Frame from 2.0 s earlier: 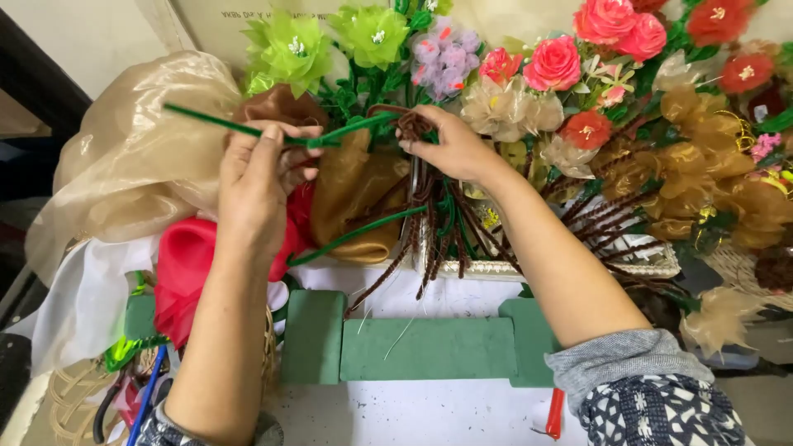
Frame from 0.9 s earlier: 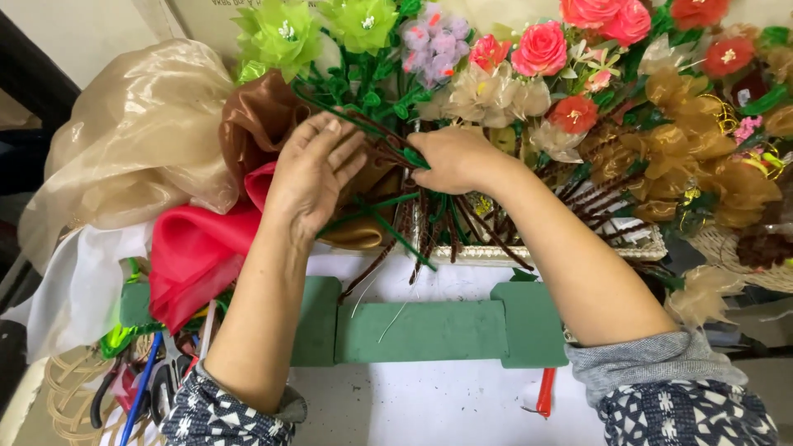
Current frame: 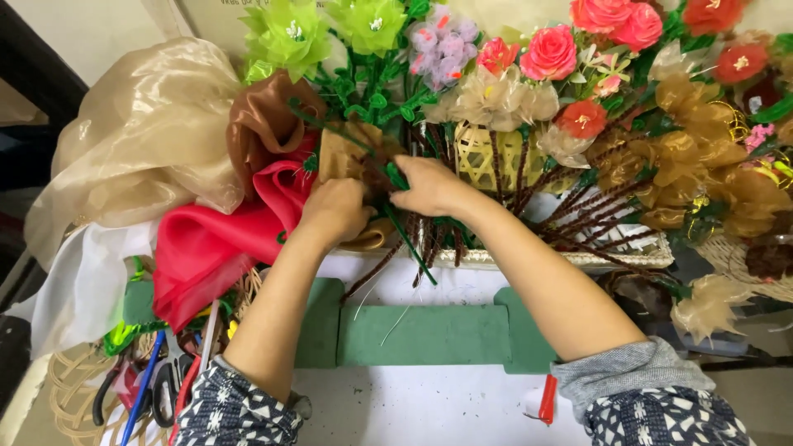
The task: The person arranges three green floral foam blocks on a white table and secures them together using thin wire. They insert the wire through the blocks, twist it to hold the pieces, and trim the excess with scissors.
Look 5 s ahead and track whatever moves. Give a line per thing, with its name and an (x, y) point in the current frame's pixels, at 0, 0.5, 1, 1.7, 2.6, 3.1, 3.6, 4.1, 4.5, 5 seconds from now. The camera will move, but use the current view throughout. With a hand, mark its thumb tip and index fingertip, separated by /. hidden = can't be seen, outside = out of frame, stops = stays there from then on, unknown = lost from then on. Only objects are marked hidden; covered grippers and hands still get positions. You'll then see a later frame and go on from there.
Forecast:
bunch of brown and green pipe cleaners: (387, 176) (377, 181) (426, 139) (646, 119) (501, 316) (523, 300) (485, 325) (526, 313) (578, 349) (577, 370)
long green pipe cleaner: (339, 227) (335, 231) (351, 247) (393, 198) (351, 414) (385, 390) (370, 353) (365, 355) (385, 372) (379, 390)
left hand: (366, 209)/(362, 205) (364, 193)/(356, 180) (329, 203)/(319, 171) (361, 214)/(375, 206) (367, 442)/(399, 410) (416, 398)/(432, 369) (408, 343)/(397, 305) (404, 354)/(395, 307) (449, 399)/(428, 324) (421, 394)/(418, 336)
right hand: (392, 202)/(395, 165) (383, 215)/(375, 157) (395, 147)/(392, 125) (575, 140)/(591, 108) (490, 339)/(495, 298) (518, 320)/(523, 276) (490, 341)/(482, 320) (519, 328)/(506, 308) (561, 369)/(585, 335) (551, 384)/(574, 340)

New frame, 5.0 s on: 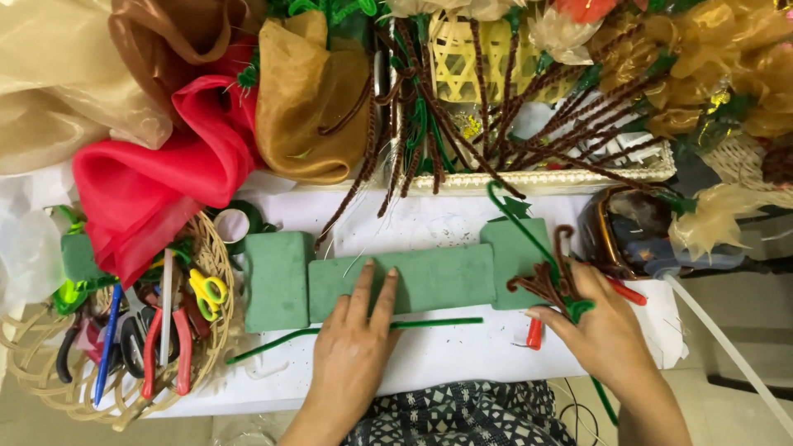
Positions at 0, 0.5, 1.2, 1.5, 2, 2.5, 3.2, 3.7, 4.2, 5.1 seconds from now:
bunch of brown and green pipe cleaners: (560, 294) (584, 286) (472, 133) (477, 164) (494, 174) (481, 203) stops
long green pipe cleaner: (353, 327) (353, 344) (326, 187) (362, 232) (416, 252) (408, 237) (390, 247) (326, 260) (288, 253) (124, 179)
left hand: (398, 328)/(390, 271) (412, 332)/(399, 294) (385, 206)/(392, 179) (419, 259)/(429, 233) (456, 281)/(463, 269) (465, 255)/(492, 218) (329, 242)/(340, 218) (238, 211)/(270, 210) (169, 185)/(203, 195) (235, 231)/(251, 231)
right hand: (532, 310)/(559, 264) (560, 293)/(566, 260) (469, 168)/(481, 121) (486, 198)/(492, 157) (507, 207)/(523, 134) (514, 287)/(505, 283) (498, 293)/(479, 310) (456, 301)/(440, 301) (407, 296)/(401, 291) (293, 271)/(291, 269)

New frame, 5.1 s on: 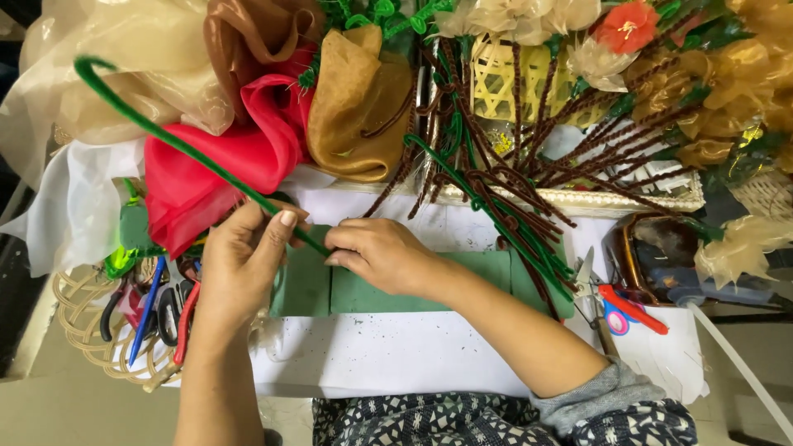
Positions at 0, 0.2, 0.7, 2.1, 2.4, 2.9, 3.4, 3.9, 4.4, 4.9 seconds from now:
long green pipe cleaner: (198, 155) (209, 161) (205, 159) (232, 184) (219, 190) (212, 199) (209, 216) (213, 215) (181, 241) (197, 239)
left hand: (287, 211)/(299, 214) (295, 219)/(306, 228) (296, 225)/(306, 234) (321, 239)/(320, 257) (309, 242)/(318, 242) (300, 251)/(293, 278) (300, 261)/(300, 281) (307, 268)/(315, 271) (320, 280)/(305, 300) (321, 280)/(313, 291)
right hand: (329, 257)/(327, 255) (333, 261)/(334, 260) (333, 264)/(337, 265) (364, 271)/(360, 273) (348, 271)/(347, 273) (339, 283)/(340, 280) (341, 285)/(345, 285) (342, 288)/(343, 286) (342, 285)/(346, 285) (391, 295)/(388, 277)

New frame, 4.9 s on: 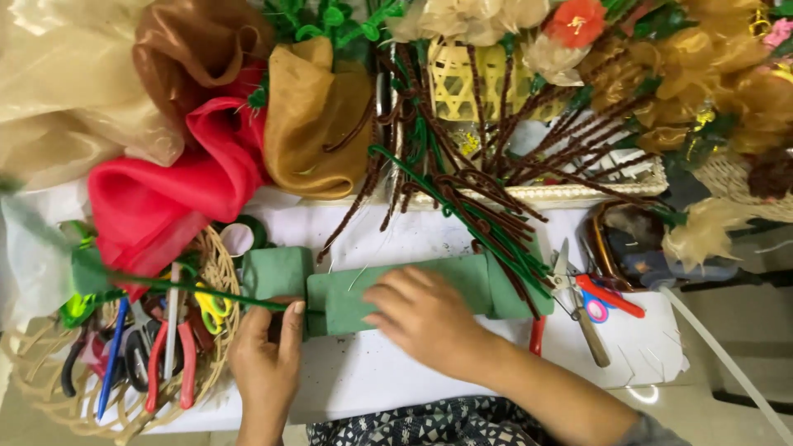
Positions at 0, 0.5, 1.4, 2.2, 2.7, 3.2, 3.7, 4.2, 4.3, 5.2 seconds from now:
bunch of brown and green pipe cleaners: (481, 221) (488, 191) (498, 202) stops
long green pipe cleaner: (155, 282) (172, 243) (207, 214) (186, 257) (179, 280) (197, 301) (206, 318) (414, 107) (422, 109) (394, 127)
left hand: (296, 308)/(289, 319) (304, 300)/(301, 323) (326, 290)/(321, 312) (320, 299)/(314, 309) (309, 309)/(304, 288) (350, 321)/(300, 279) (337, 334)/(288, 285) (320, 330)/(293, 288) (321, 329)/(296, 287) (365, 278)/(355, 273)
right hand: (367, 318)/(363, 298) (484, 243)/(475, 218) (485, 320)/(471, 248) (344, 322)/(352, 309) (338, 299)/(342, 298) (350, 301)/(354, 303) (351, 300)/(353, 299) (451, 211)/(453, 211) (460, 204)/(462, 200) (457, 197)/(456, 189)

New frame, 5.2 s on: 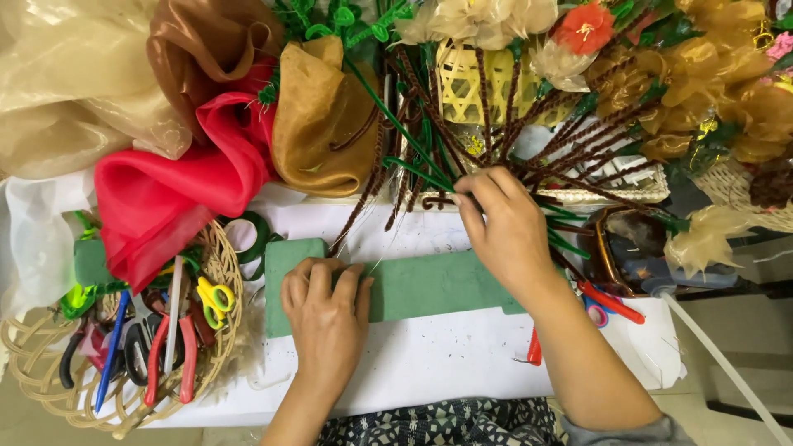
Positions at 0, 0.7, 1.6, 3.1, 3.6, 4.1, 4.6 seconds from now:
thin silver wire: hidden (402, 278) (428, 279) (441, 284) stops
red-handled snips: (572, 292) (572, 292) (578, 293) (563, 308) (611, 384) (582, 430) (553, 440)
left hand: (367, 276)/(357, 270) (377, 323)/(381, 307) (415, 339)/(410, 297) (426, 350)/(440, 317) (421, 355)/(441, 330) (425, 346)/(441, 322) (416, 356)/(435, 326)
right hand: (461, 196)/(460, 188) (429, 247)/(420, 226) (570, 343)/(615, 325) (591, 339)/(598, 311) (638, 399)/(646, 408) (603, 433)/(587, 436) outside/(504, 430)

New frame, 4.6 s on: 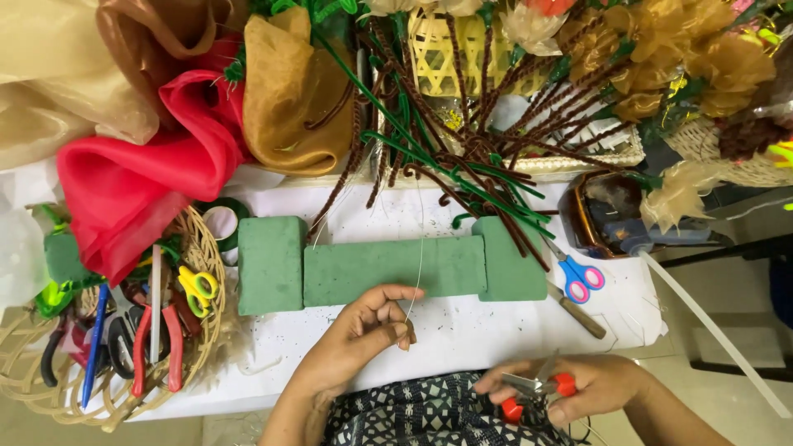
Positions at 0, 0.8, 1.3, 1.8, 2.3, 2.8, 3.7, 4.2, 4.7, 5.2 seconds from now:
thin silver wire: (421, 258) (416, 270) (412, 271) (419, 256) (422, 251) (426, 243) (423, 248) (403, 252) (380, 253) (390, 296)
red-handled snips: (535, 390) (457, 277) (439, 281) (447, 275) (449, 271) (453, 263) (452, 264) (466, 280) (598, 327) (553, 283)
left hand: (403, 325)/(420, 295) (385, 350)/(414, 309) (385, 347)/(415, 304) (409, 308)/(423, 273) (405, 300)/(421, 269) (413, 282)/(426, 263) (402, 287)/(423, 265) (396, 274)/(408, 262) (370, 275)/(381, 271) (374, 317)/(381, 318)
right hand: (550, 417)/(491, 389) (464, 298)/(442, 289) (444, 299)/(431, 311) (448, 297)/(425, 293) (449, 292)/(426, 290) (451, 294)/(441, 295) (459, 304)/(436, 296) (467, 318)/(442, 302) (592, 342)/(567, 323) (531, 298)/(563, 264)

